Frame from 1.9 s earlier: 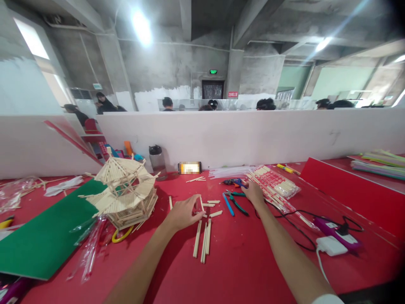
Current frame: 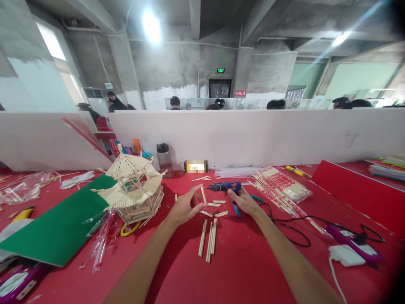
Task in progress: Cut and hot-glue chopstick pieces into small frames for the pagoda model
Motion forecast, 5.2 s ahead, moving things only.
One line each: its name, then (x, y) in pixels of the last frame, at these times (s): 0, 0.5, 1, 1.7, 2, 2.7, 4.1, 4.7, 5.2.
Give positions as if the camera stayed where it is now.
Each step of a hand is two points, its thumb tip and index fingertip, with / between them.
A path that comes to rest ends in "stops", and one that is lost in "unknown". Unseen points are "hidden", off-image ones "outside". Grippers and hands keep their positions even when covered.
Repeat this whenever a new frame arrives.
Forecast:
right hand: (228, 190)/(226, 195) (226, 190)/(231, 198) (227, 190)/(234, 199) (228, 189)/(228, 196) (228, 189)/(231, 197) (228, 189)/(232, 196) (228, 191)/(231, 197) (229, 192)/(230, 192) (228, 192)/(230, 196)

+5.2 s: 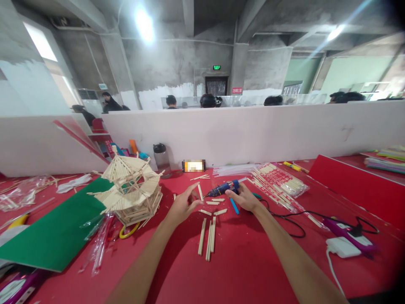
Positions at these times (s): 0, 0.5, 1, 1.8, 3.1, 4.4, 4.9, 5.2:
blue hot glue gun: (225, 188) (225, 188) (226, 185) (225, 185) (250, 174) (239, 181) stops
short chopstick piece: (206, 212) (206, 212) (206, 212) (206, 212) (206, 212) (203, 213) (210, 198) (215, 196)
left hand: (201, 201)/(199, 184) (201, 201)/(199, 184) (202, 203)/(201, 186) (199, 194)/(198, 182) (198, 191)/(197, 184) (198, 193)/(197, 182) (199, 194)/(198, 183) (203, 199)/(200, 184)
right hand: (225, 191)/(228, 194) (225, 191)/(227, 193) (226, 188)/(227, 193) (226, 188)/(228, 196) (251, 181)/(252, 179) (206, 213)/(203, 212) (210, 198)/(211, 194) (213, 195)/(213, 192)

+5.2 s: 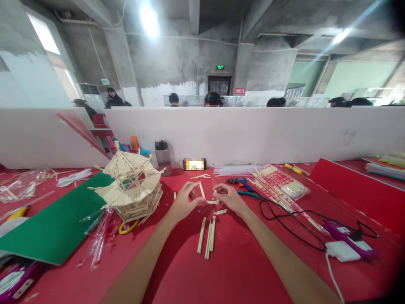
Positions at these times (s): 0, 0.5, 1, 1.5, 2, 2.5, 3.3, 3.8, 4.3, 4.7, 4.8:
short chopstick piece: (202, 191) (206, 195) (212, 205) (214, 206) (212, 203) (212, 202) (214, 211) (209, 197) stops
short chopstick piece: (216, 195) (220, 192) (223, 188) (217, 193) (220, 195) (217, 195) (221, 190) (214, 197) (212, 200) stops
left hand: (204, 197)/(201, 183) (207, 204)/(206, 188) (213, 216)/(215, 196) (216, 216)/(217, 198) (214, 212)/(215, 197) (214, 211)/(214, 195) (215, 222)/(217, 205) (211, 207)/(209, 189) (211, 209)/(210, 191) stops
right hand: (214, 194)/(214, 191) (219, 189)/(218, 185) (222, 184)/(223, 182) (217, 190)/(219, 189) (217, 188)/(217, 189) (216, 192)/(215, 190) (221, 187)/(220, 184) (214, 194)/(213, 192) (211, 196)/(212, 193) stops

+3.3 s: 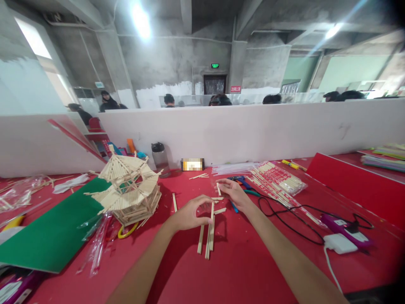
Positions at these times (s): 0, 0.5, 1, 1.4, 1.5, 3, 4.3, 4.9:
short chopstick piece: (213, 211) (207, 197) (208, 199) (208, 199) (208, 200) (208, 195) stops
short chopstick piece: (218, 189) (211, 197) (210, 200) (210, 200) (210, 200) (208, 193) stops
left hand: (214, 222)/(215, 205) (209, 207)/(207, 189) (209, 209)/(208, 191) (210, 210)/(208, 192) (211, 210)/(209, 192) (205, 198)/(206, 195) stops
right hand: (218, 187)/(218, 183) (212, 194)/(211, 191) (209, 196)/(210, 193) (208, 197)/(211, 194) (208, 198)/(211, 194) (211, 194)/(211, 192) stops

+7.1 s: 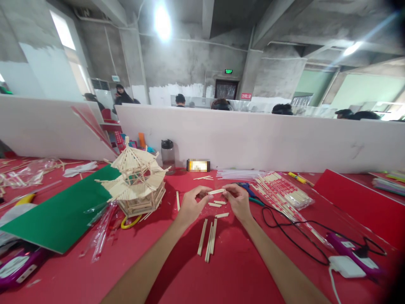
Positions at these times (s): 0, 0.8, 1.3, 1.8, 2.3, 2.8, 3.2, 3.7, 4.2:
short chopstick piece: (216, 193) (216, 193) (213, 192) (214, 193) (214, 198) (216, 209) stops
short chopstick piece: (216, 191) (216, 192) (213, 191) (214, 192) (214, 196) (216, 208) stops
left hand: (211, 196)/(211, 192) (211, 195)/(211, 195) (209, 195)/(210, 194) (211, 195)/(211, 195) (210, 199)/(210, 201) (204, 208)/(208, 206) (207, 210)/(211, 209) (211, 212)/(218, 211) (210, 209)/(212, 209)
right hand: (223, 191)/(223, 189) (223, 192)/(223, 191) (218, 193)/(217, 191) (218, 194)/(218, 191) (220, 197)/(218, 194) (223, 210)/(219, 206) (228, 202)/(224, 200) (227, 201)/(223, 199) (220, 206)/(219, 210)

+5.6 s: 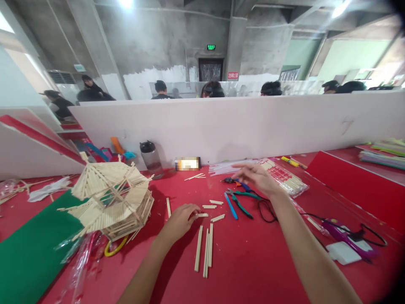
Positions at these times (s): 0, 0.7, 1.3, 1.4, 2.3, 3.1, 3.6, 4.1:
short glued chopstick pair: (218, 218) (218, 218) (218, 218) (218, 218) (218, 218) (217, 219) (214, 206) (207, 204)
short glued chopstick pair: (216, 202) (211, 200) (211, 200) (211, 200) (212, 203) (207, 196) stops
short glued chopstick pair: (209, 207) (209, 207) (211, 206) (211, 206) (211, 207) (207, 198) stops
left hand: (197, 215)/(201, 213) (200, 192)/(203, 193) (205, 203)/(207, 206) (204, 201)/(207, 205) (205, 205)/(206, 205) (202, 200)/(203, 199) (195, 196)/(198, 195) (197, 201)/(200, 200)
right hand: (242, 168)/(233, 166) (218, 200)/(216, 202) (217, 199)/(216, 201) (217, 199)/(216, 201) (219, 201)/(212, 204) (226, 213)/(223, 210) (220, 205)/(220, 207) (211, 204)/(213, 202)

